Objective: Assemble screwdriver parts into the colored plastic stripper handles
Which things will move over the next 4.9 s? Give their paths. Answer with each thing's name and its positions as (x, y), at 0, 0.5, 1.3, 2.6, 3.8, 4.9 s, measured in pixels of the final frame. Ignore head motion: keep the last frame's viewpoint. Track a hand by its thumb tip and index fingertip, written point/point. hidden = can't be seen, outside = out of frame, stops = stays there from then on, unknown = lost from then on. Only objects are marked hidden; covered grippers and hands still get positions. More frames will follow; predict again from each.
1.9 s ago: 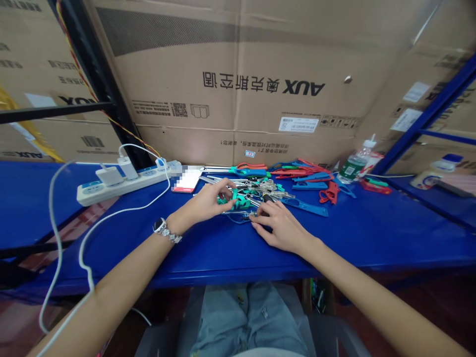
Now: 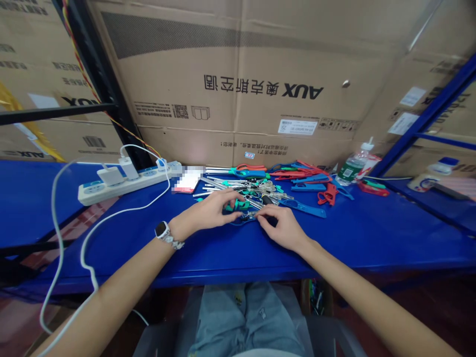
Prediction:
blue handle shell with metal rod: (244, 219) (235, 219) (235, 219) (234, 219) (237, 224) (234, 221)
small green plastic trigger: hidden hidden (236, 191) (237, 214) (243, 220) (242, 219)
left hand: (240, 212)/(244, 205) (226, 176)/(231, 172) (236, 193)/(238, 188) (232, 213)/(234, 215) (239, 219)/(240, 221) (230, 219)/(229, 224)
right hand: (260, 215)/(256, 220) (228, 197)/(231, 194) (236, 196)/(232, 199) (241, 209)/(240, 209) (244, 211)/(241, 213) (239, 221)/(238, 220)

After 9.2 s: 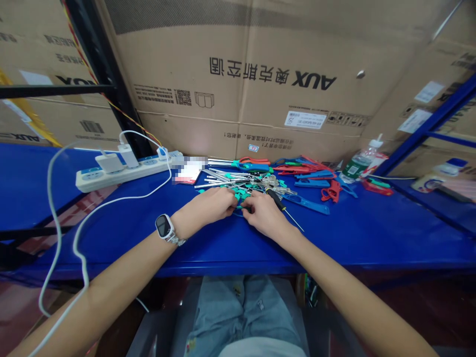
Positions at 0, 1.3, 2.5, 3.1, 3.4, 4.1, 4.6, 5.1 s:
left hand: (229, 207)/(228, 212) (238, 212)/(235, 220) (237, 212)/(235, 219) (233, 209)/(234, 208) (232, 209)/(230, 215) (234, 209)/(232, 215) (234, 215)/(236, 206) (232, 212)/(236, 203)
right hand: (244, 210)/(240, 210) (246, 208)/(245, 211) (243, 210)/(241, 209) (246, 212)/(241, 205) (245, 212)/(243, 207) (246, 212)/(246, 209) (248, 210)/(249, 205) (253, 195)/(252, 196)

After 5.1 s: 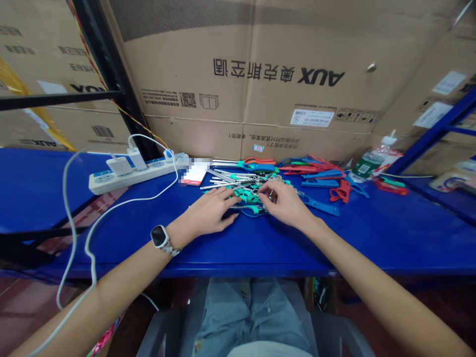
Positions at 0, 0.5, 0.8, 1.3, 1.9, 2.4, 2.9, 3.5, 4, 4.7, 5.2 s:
blue plastic handle cover: (322, 206) (322, 206) (322, 206) (322, 206) (314, 198) (322, 194) (265, 199) (255, 208) (252, 209) (260, 209) (260, 209)
left hand: (237, 213)/(241, 204) (231, 192)/(240, 194) (223, 185)/(232, 190) (226, 187)/(234, 191) (298, 196)/(302, 194) (303, 191)/(308, 191) (251, 192)/(250, 193) (243, 191)/(240, 196) (239, 194)/(241, 199) (254, 218)/(249, 208) (252, 217)/(249, 208)
right hand: (259, 196)/(258, 197) (250, 208)/(249, 206) (253, 213)/(244, 211) (253, 205)/(246, 201) (308, 204)/(305, 194) (315, 197)/(310, 191) (258, 205)/(252, 193) (255, 216)/(250, 204) (253, 217)/(249, 205) (261, 215)/(256, 206) (264, 215)/(261, 209)

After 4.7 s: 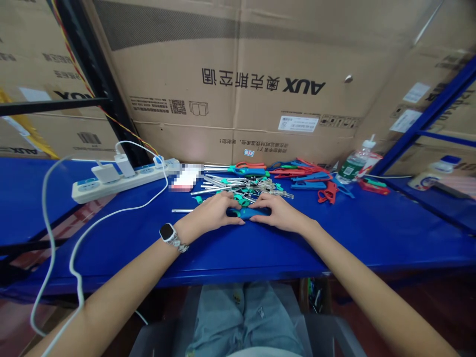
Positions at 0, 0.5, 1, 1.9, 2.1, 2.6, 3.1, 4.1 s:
blue handle shell with metal rod: (239, 217) (240, 217) (240, 218) (240, 217) (237, 218) (238, 209) (241, 188) (224, 180)
blue plastic handle cover: (250, 213) (250, 213) (250, 213) (242, 215) (239, 216) (249, 206) (254, 191) hidden
left hand: (245, 222)/(240, 212) (243, 221)/(241, 213) (240, 221)/(241, 211) (239, 224)/(240, 214) (237, 225)/(239, 214) (234, 199)/(225, 197) (248, 173)/(248, 187) (222, 183)/(222, 185)
right hand: (252, 219)/(247, 210) (255, 219)/(252, 213) (258, 220)/(254, 213) (244, 213)/(245, 210) (240, 213)/(245, 213) (243, 203)/(255, 211) (248, 194)/(259, 204) (228, 207)/(232, 204)

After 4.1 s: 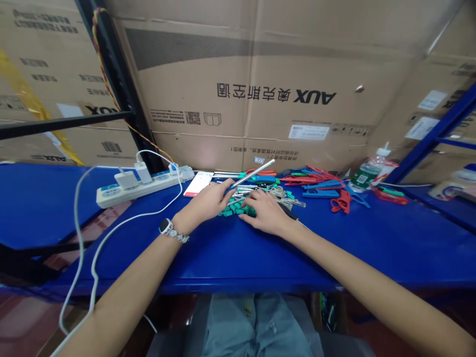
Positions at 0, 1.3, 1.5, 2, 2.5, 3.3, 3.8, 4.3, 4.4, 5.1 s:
blue handle shell with metal rod: (232, 186) (238, 198) (238, 199) (244, 202) (246, 203) (247, 205) (248, 197) (236, 209) (234, 222) (241, 225)
blue plastic handle cover: hidden hidden hidden (243, 204) (242, 207) (244, 209) (254, 215) (249, 213) (248, 221) (257, 223)
left hand: (235, 191)/(235, 193) (243, 202)/(243, 203) (244, 204)/(242, 207) (246, 208)/(249, 191) (245, 211)/(249, 190) (245, 211)/(255, 189) (253, 168)/(259, 186) (239, 204)/(228, 227) (234, 204)/(219, 231) (278, 196)/(264, 209)
right hand: (240, 215)/(244, 212) (282, 181)/(279, 184) (276, 186)/(279, 190) (253, 201)/(254, 197) (253, 205)/(256, 202) (246, 204)/(254, 204) (252, 212)/(256, 208) (261, 220)/(260, 223) (258, 227)/(258, 224) (284, 213)/(284, 206)

